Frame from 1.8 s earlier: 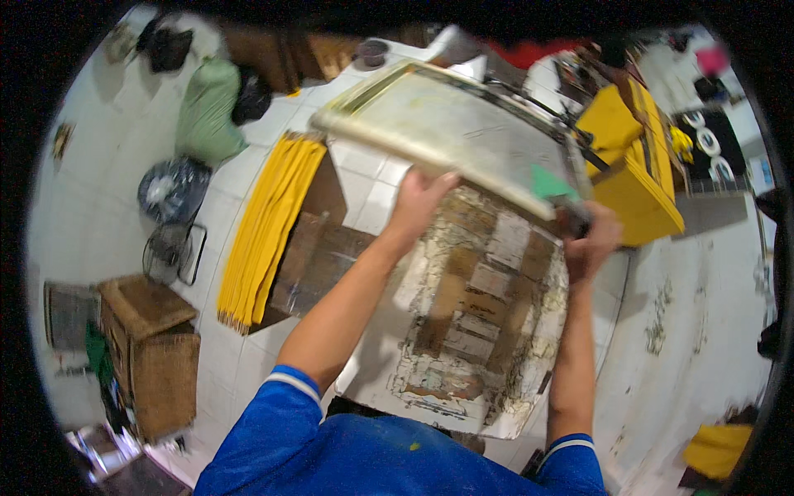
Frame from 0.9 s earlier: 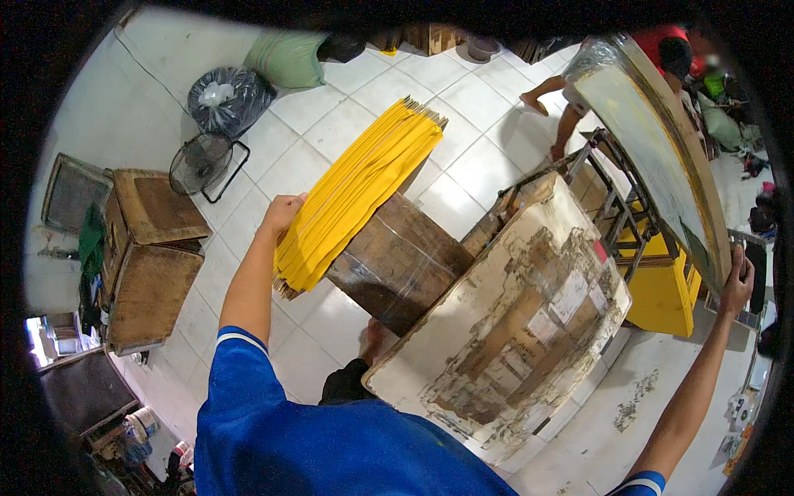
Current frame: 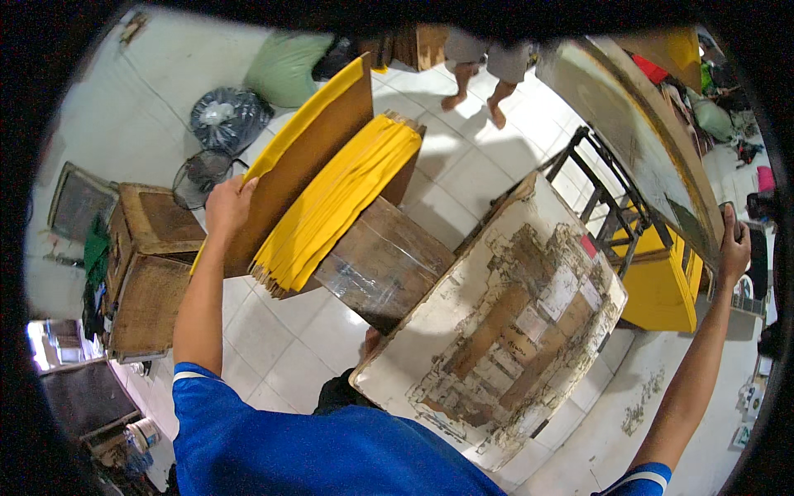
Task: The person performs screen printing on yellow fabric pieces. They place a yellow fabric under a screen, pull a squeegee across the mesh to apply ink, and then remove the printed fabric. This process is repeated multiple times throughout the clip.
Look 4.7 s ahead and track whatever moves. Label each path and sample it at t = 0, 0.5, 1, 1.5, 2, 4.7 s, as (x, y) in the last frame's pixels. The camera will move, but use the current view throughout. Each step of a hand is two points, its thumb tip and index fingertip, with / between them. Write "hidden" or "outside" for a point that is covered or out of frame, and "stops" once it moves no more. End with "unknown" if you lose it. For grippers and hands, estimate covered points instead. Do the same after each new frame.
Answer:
screen printing frame: (639, 143) (630, 135) (627, 138) (618, 139) (605, 143) hidden
squeegee: (732, 223) (721, 233) (722, 240) (715, 239) (704, 244) hidden
grid board with yellow fabric and loose thread: hidden hidden (209, 44) (209, 44) (335, 185) (476, 333)
grid board with yellow fabric: (295, 161) (325, 156) (329, 161) hidden hidden hidden
left hand: (256, 179)/(244, 188) (298, 180)/(289, 186) (301, 186)/(298, 194) (351, 327)/(345, 307) (338, 336)/(331, 312) (385, 353)/(365, 346)
right hand: (728, 211)/(734, 220) (719, 218)/(724, 231) (719, 224)/(724, 235) (710, 222)/(714, 236) (700, 228)/(708, 239) (719, 212)/(724, 229)

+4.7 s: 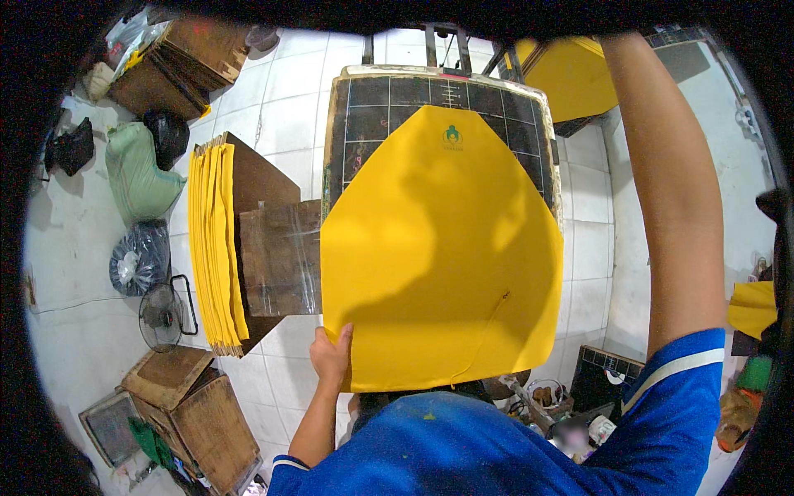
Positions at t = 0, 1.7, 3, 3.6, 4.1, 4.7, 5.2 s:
screen printing frame: hidden hidden hidden hidden hidden (385, 78) (377, 108)
squeegee: hidden hidden hidden hidden hidden (481, 129) (457, 139)
grid board with yellow fabric and loose thread: (440, 236) (438, 226) (446, 215) (436, 225) stops
left hand: (349, 326)/(333, 334) (354, 342)/(320, 338) (481, 156)/(471, 98) (536, 290)/(554, 267) (556, 300)/(567, 265) (254, 136)/(266, 129) (298, 176)/(303, 187)
right hand: outside outside (646, 283)/(653, 273) (644, 257)/(645, 246) (600, 177)/(608, 170) (483, 139)/(493, 112) (468, 144)/(461, 128)

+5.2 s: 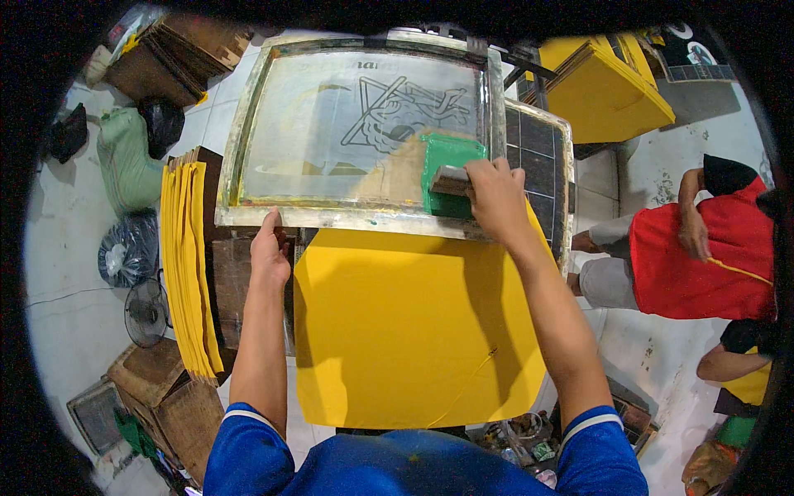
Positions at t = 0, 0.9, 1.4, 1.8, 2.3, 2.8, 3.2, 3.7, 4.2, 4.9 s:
screen printing frame: (366, 134) (371, 144) (368, 149) (369, 146) (377, 141) (390, 58) (401, 0) outside outside outside
squeegee: (459, 182) (459, 204) (463, 198) (460, 127) (492, 189) hidden hidden hidden hidden outside
grid board with yellow fabric: hidden hidden hidden hidden hidden hidden hidden hidden (159, 267) (219, 306)
left hand: (272, 208)/(279, 218) (278, 216)/(289, 220) (276, 220)/(288, 220) (276, 220)/(287, 219) (229, 205)/(238, 191) (415, 284)/(417, 244) (208, 287)/(194, 281) (182, 308)/(190, 319) (140, 305)/(141, 311) (219, 429)/(238, 428)
right hand: (472, 190)/(466, 169) (474, 221)/(466, 200) (476, 209)/(474, 187) (471, 142)/(469, 120) (493, 191)/(518, 162) (629, 65)/(651, 69) (558, 333)/(565, 335) (649, 145)/(670, 153) unknown

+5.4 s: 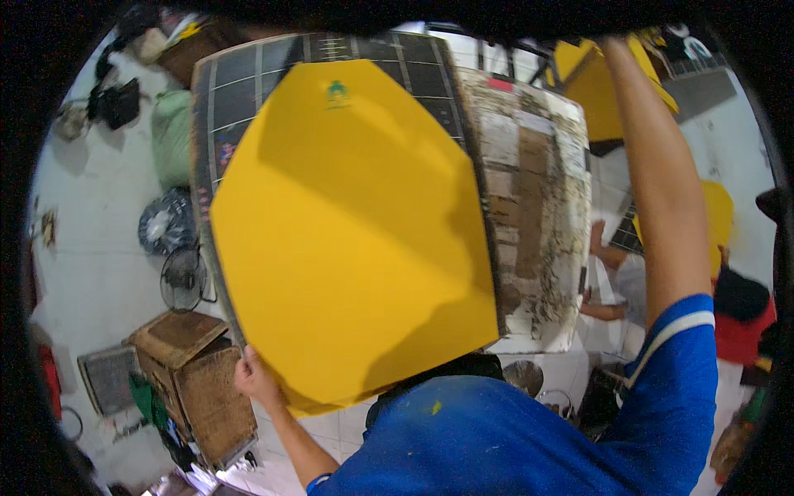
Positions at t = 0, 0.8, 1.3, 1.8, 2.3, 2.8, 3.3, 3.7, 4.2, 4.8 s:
screen printing frame: hidden hidden hidden (426, 85) (427, 101) (425, 105) (428, 100) (426, 99) (419, 80) outside
squeegee: hidden hidden hidden (511, 120) (499, 143) (498, 101) (503, 134) (499, 105) (516, 131) outside
grid board with yellow fabric: (347, 217) (476, 227) (475, 219) (474, 207) stops
left hand: (249, 348)/(260, 363) (381, 317)/(358, 308) (379, 295)/(353, 295) (351, 126)/(353, 134) (368, 154)/(363, 173) (367, 157)/(364, 174) (366, 153)/(371, 164) (364, 154)/(369, 163) (358, 131)/(362, 138) (238, 214)/(236, 221)
right hand: outside outside outside (515, 123)/(522, 107) (512, 144)/(506, 131) (513, 108)/(507, 95) (517, 143)/(512, 129) (509, 114)/(505, 102) (530, 142)/(529, 117) outside

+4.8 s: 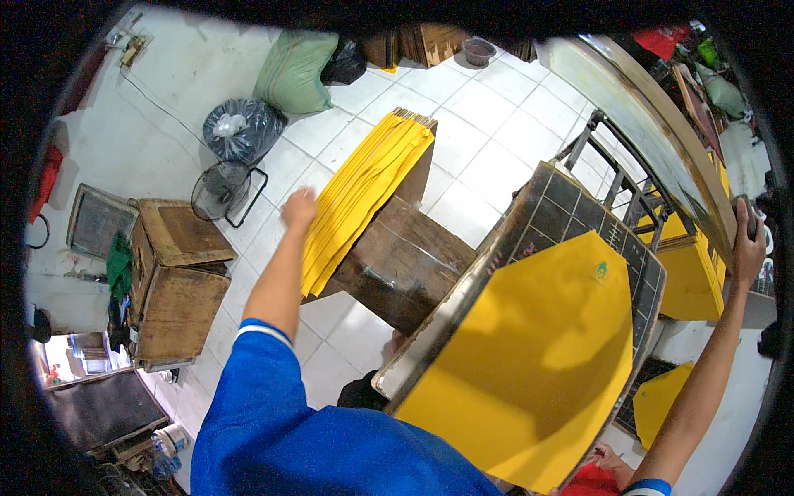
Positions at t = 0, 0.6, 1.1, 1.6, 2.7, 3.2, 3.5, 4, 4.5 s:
screen printing frame: (651, 136) (650, 119) (646, 128) (632, 121) hidden hidden hidden (569, 208) (555, 212)
squeegee: (747, 217) (756, 217) (743, 212) (731, 220) hidden hidden hidden (608, 284) (581, 294)
grid board with yellow fabric: hidden hidden (360, 193) (338, 231) (510, 341) (518, 335) stops
left hand: (323, 189)/(315, 192) (309, 209)/(301, 211) (276, 309)/(263, 291) (240, 331)/(249, 344) (386, 383)/(369, 365) (393, 381)/(374, 361) (404, 360)/(378, 346) (489, 196)/(484, 204) (477, 225)/(450, 232)
right hand: (741, 206)/(750, 208) (751, 207)/(752, 204) (737, 198)/(744, 211) (727, 203)/(736, 216) (727, 212)/(734, 223) (741, 191)/(745, 211) (737, 202)/(749, 213) (609, 289)/(623, 280) (591, 299)/(595, 286)

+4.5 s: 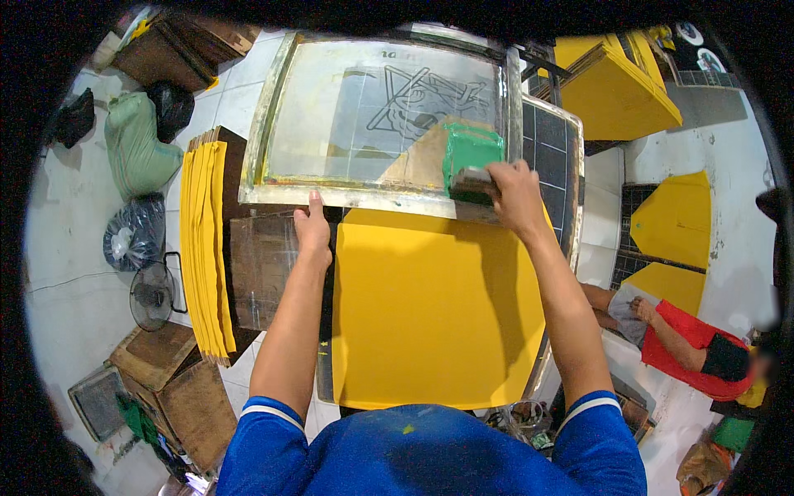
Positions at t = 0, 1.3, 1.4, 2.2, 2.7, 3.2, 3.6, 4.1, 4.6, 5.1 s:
screen printing frame: (387, 118) (385, 121) (385, 119) (364, 36) outside outside outside outside outside hidden
squeegee: (478, 185) (479, 151) (478, 139) (607, 65) outside hidden outside outside outside hidden
grid board with yellow fabric: hidden hidden hidden hidden hidden (192, 235) (184, 214) (184, 270) (267, 269) (372, 278)
left hand: (314, 191)/(305, 210) (309, 194)/(317, 205) (308, 194)/(316, 205) (277, 84)/(276, 76) (196, 284)/(202, 289) (197, 281)/(195, 282) (183, 271)/(183, 276) (208, 408)/(190, 399) (230, 394)/(246, 403) (260, 377)/(264, 386)
right hand: (494, 184)/(489, 166) (496, 160)/(491, 141) (495, 149)/(490, 131) (581, 57)/(614, 49) outside unknown

